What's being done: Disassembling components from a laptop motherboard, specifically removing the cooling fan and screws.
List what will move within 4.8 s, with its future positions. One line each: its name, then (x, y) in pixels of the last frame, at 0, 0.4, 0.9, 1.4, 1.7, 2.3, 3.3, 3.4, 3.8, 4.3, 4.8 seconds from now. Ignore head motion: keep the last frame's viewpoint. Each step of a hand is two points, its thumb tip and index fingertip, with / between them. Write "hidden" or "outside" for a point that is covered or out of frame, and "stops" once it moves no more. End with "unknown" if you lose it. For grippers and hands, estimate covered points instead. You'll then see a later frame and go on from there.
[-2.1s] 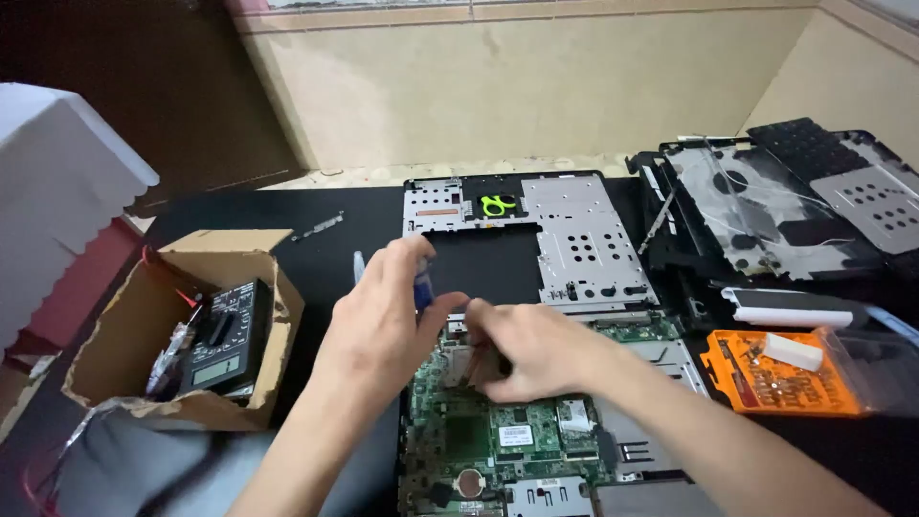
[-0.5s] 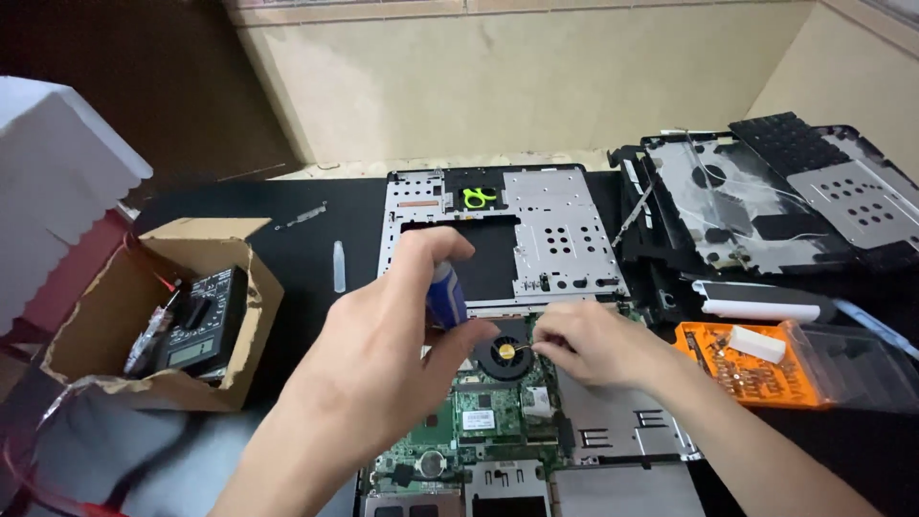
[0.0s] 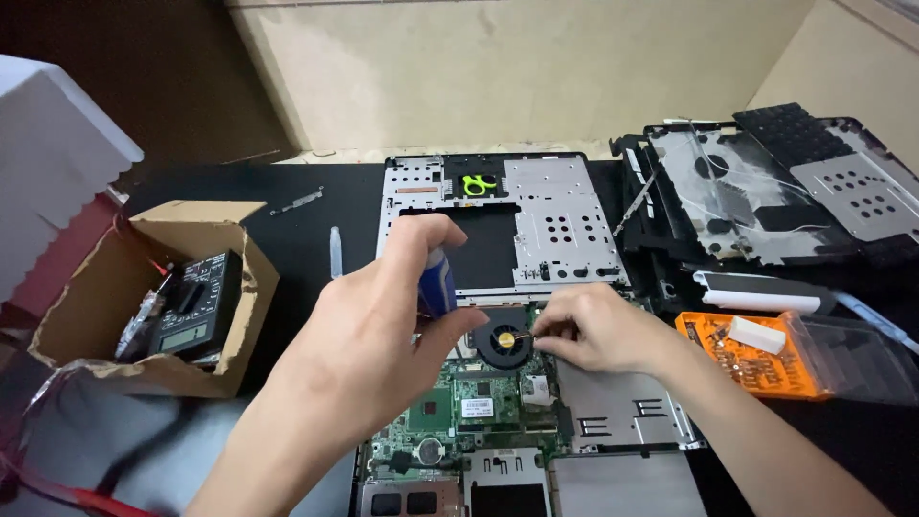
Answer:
blue-handled screwdriver: (437, 284) (434, 282) (432, 282) (417, 275) (399, 269) (400, 274) (389, 281) (388, 279) (385, 275) (391, 280) (389, 287)
black cooling fan with heatsink: (504, 340) (503, 339) (503, 338) (492, 340) (446, 345) hidden hidden hidden hidden hidden hidden
left hand: (476, 326)/(452, 249) (468, 318)/(448, 245) (467, 316)/(450, 244) (447, 308)/(430, 240) (425, 301)/(412, 232) (417, 302)/(404, 254) (401, 306)/(393, 264) (392, 305)/(391, 262) (389, 304)/(389, 257) (396, 305)/(395, 263) (385, 312)/(400, 269)
right hand: (536, 348)/(535, 342) (538, 336)/(545, 336) (539, 328)/(545, 331) (482, 381)/(491, 342) (431, 382)/(436, 334) (430, 364)/(450, 328) (436, 383)/(441, 350) (433, 386)/(437, 338) (439, 382)/(416, 312) (438, 379)/(418, 321) (438, 380)/(428, 334)

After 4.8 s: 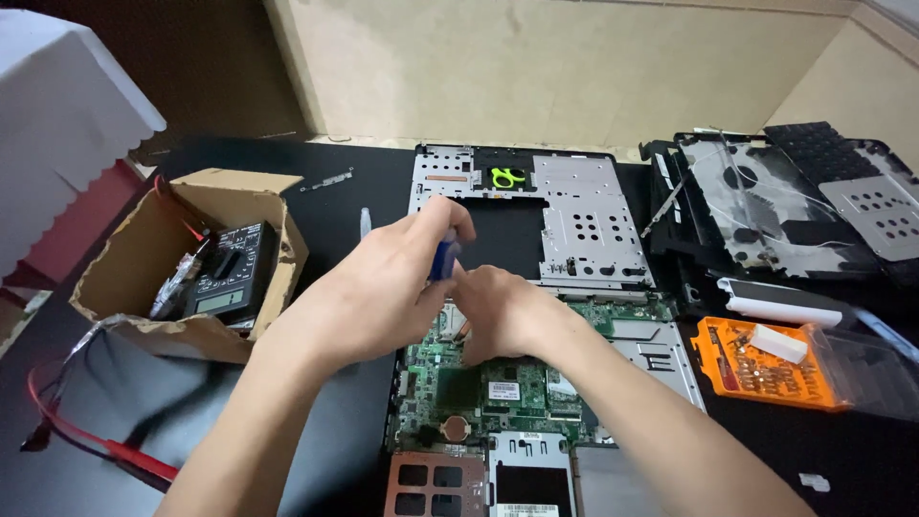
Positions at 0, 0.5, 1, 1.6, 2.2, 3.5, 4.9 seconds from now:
blue-handled screwdriver: (444, 260) (438, 260) (424, 248) (440, 256) (425, 252) (501, 277) (527, 259)
left hand: (437, 284)/(456, 244) (429, 276)/(446, 240) (426, 266)/(432, 232) (446, 273)/(450, 239) (455, 267)/(427, 232) (496, 300)/(516, 259) (553, 290)/(551, 232)
right hand: (470, 360)/(462, 315) (474, 356)/(452, 292) (472, 361)/(456, 296) (472, 354)/(448, 289) (475, 351)/(457, 296) (513, 354)/(541, 292) (523, 348)/(555, 288)

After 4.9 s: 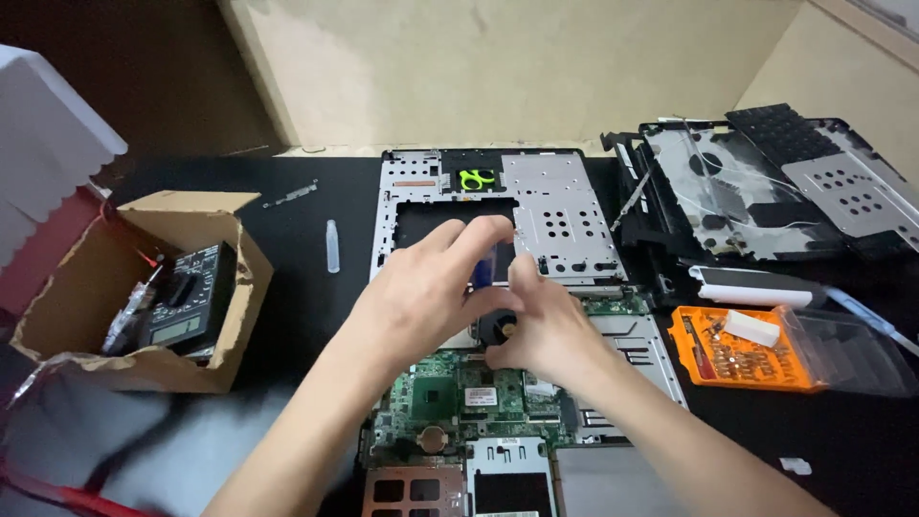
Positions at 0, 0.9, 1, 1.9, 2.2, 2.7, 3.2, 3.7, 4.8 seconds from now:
blue-handled screwdriver: (484, 270) (497, 266) (486, 265) (480, 265) (485, 271) (472, 268) stops
left hand: (513, 299)/(505, 240) (506, 299)/(526, 233) (509, 293)/(509, 231) (503, 291)/(509, 224) (501, 290)/(515, 224) (500, 297)/(502, 221) (502, 294)/(489, 235) (492, 289)/(488, 226) (476, 292)/(492, 230)
right hand: (490, 360)/(519, 296) (488, 361)/(505, 296) (488, 364)/(504, 303) (474, 367)/(507, 317) stops

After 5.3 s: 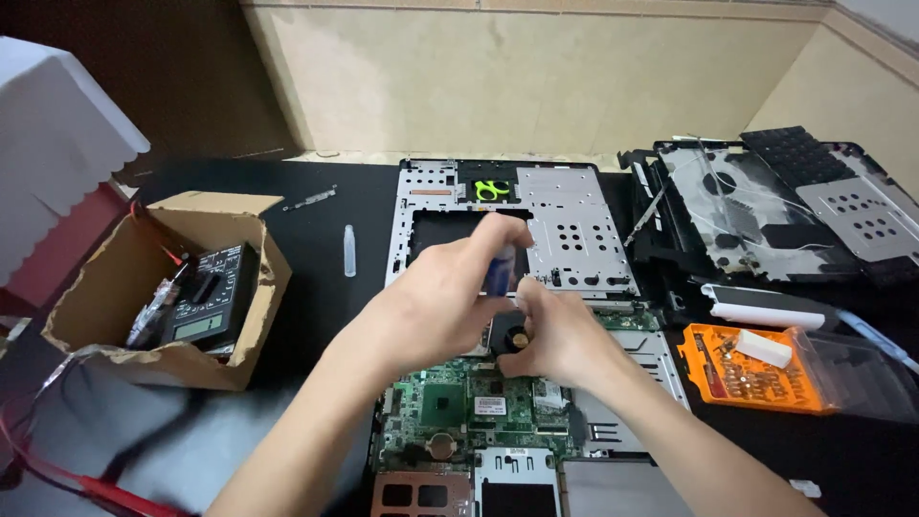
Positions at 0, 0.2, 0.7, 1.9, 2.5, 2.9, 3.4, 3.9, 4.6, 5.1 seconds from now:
blue-handled screwdriver: (500, 274) (506, 270) (471, 243) (452, 320) (478, 279) (500, 288) (502, 288) (497, 274) (501, 271) (487, 270)
left hand: (500, 295)/(522, 237) (518, 290)/(525, 233) (482, 246)/(490, 205) (446, 362)/(429, 339) (494, 299)/(487, 267) (512, 318)/(514, 264) (498, 320)/(523, 270) (495, 307)/(514, 239) (518, 300)/(520, 238) (521, 300)/(508, 238)
right hand: (492, 375)/(526, 326) (496, 367)/(519, 326) (499, 372)/(527, 324) (522, 371)/(555, 329) (544, 363)/(545, 356) (549, 363)/(531, 345) (541, 360)/(535, 347) (541, 362)/(529, 345) stops

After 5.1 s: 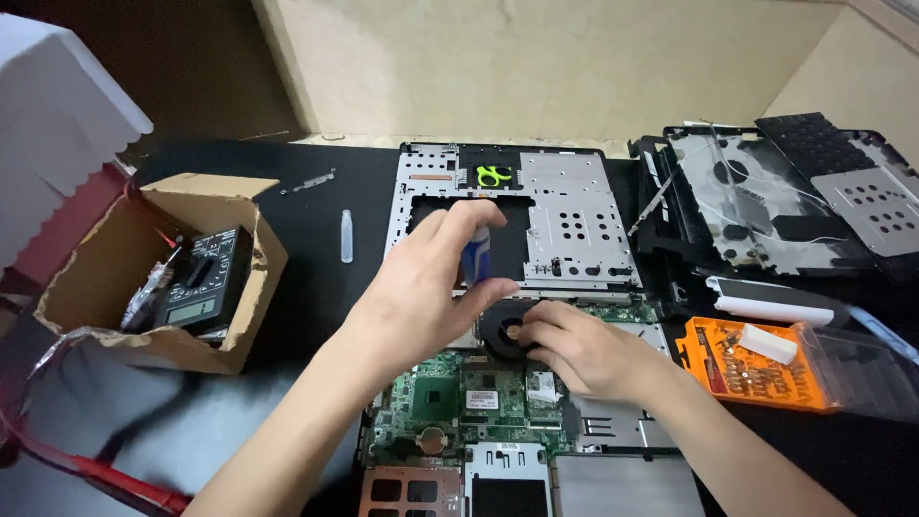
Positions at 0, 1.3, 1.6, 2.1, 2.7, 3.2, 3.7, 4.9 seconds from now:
blue-handled screwdriver: (475, 258) (478, 259) (477, 258) (478, 267) (476, 251) (461, 256) (460, 250) (455, 262)
black cooling fan with heatsink: (507, 330) (509, 333) (509, 332) (510, 332) (509, 332) (508, 332) (503, 332) (500, 348)
left hand: (510, 290)/(498, 225) (501, 285)/(504, 220) (498, 283)/(499, 220) (514, 300)/(506, 226) (504, 277)/(476, 235) (464, 290)/(484, 230) (472, 283)/(480, 219) (456, 273)/(482, 214)
right hand: (533, 352)/(519, 335) (533, 356)/(520, 336) (529, 358)/(526, 341) (529, 356)/(529, 343) (527, 357)/(524, 340) (529, 365)/(530, 343) (534, 347)/(515, 339) (431, 353)/(443, 290)

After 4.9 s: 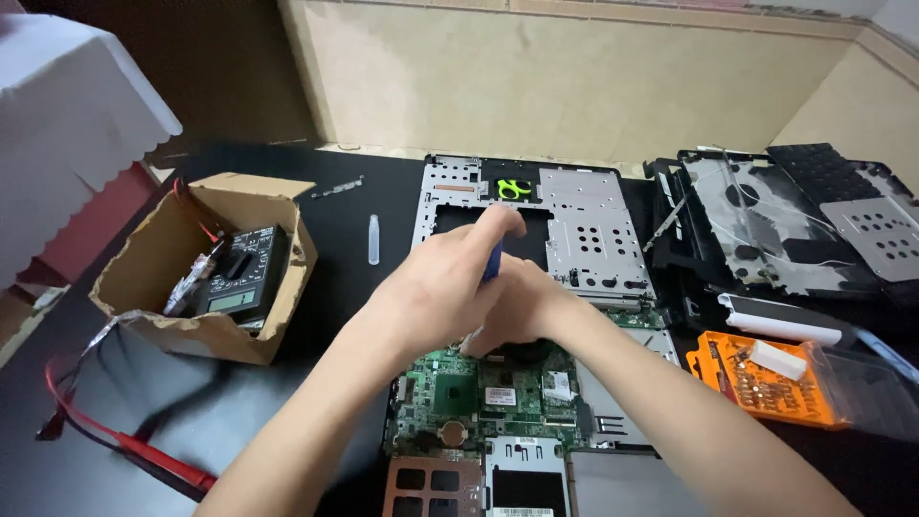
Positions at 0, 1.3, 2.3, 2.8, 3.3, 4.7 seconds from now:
blue-handled screwdriver: (491, 263) (462, 317) (504, 275) (512, 273) (512, 267) (492, 261)
black cooling fan with heatsink: (523, 349) (527, 330) (523, 337) stops
left hand: (491, 273)/(518, 220) (455, 343)/(446, 317) (499, 303)/(507, 270) (511, 307)/(529, 252) (514, 301)/(531, 246) (530, 290)/(502, 241)
right hand: (458, 350)/(470, 292) (561, 319)/(567, 335) (548, 324)/(573, 346) (550, 320)/(570, 348) (550, 321)/(571, 346) (553, 327)/(563, 349)

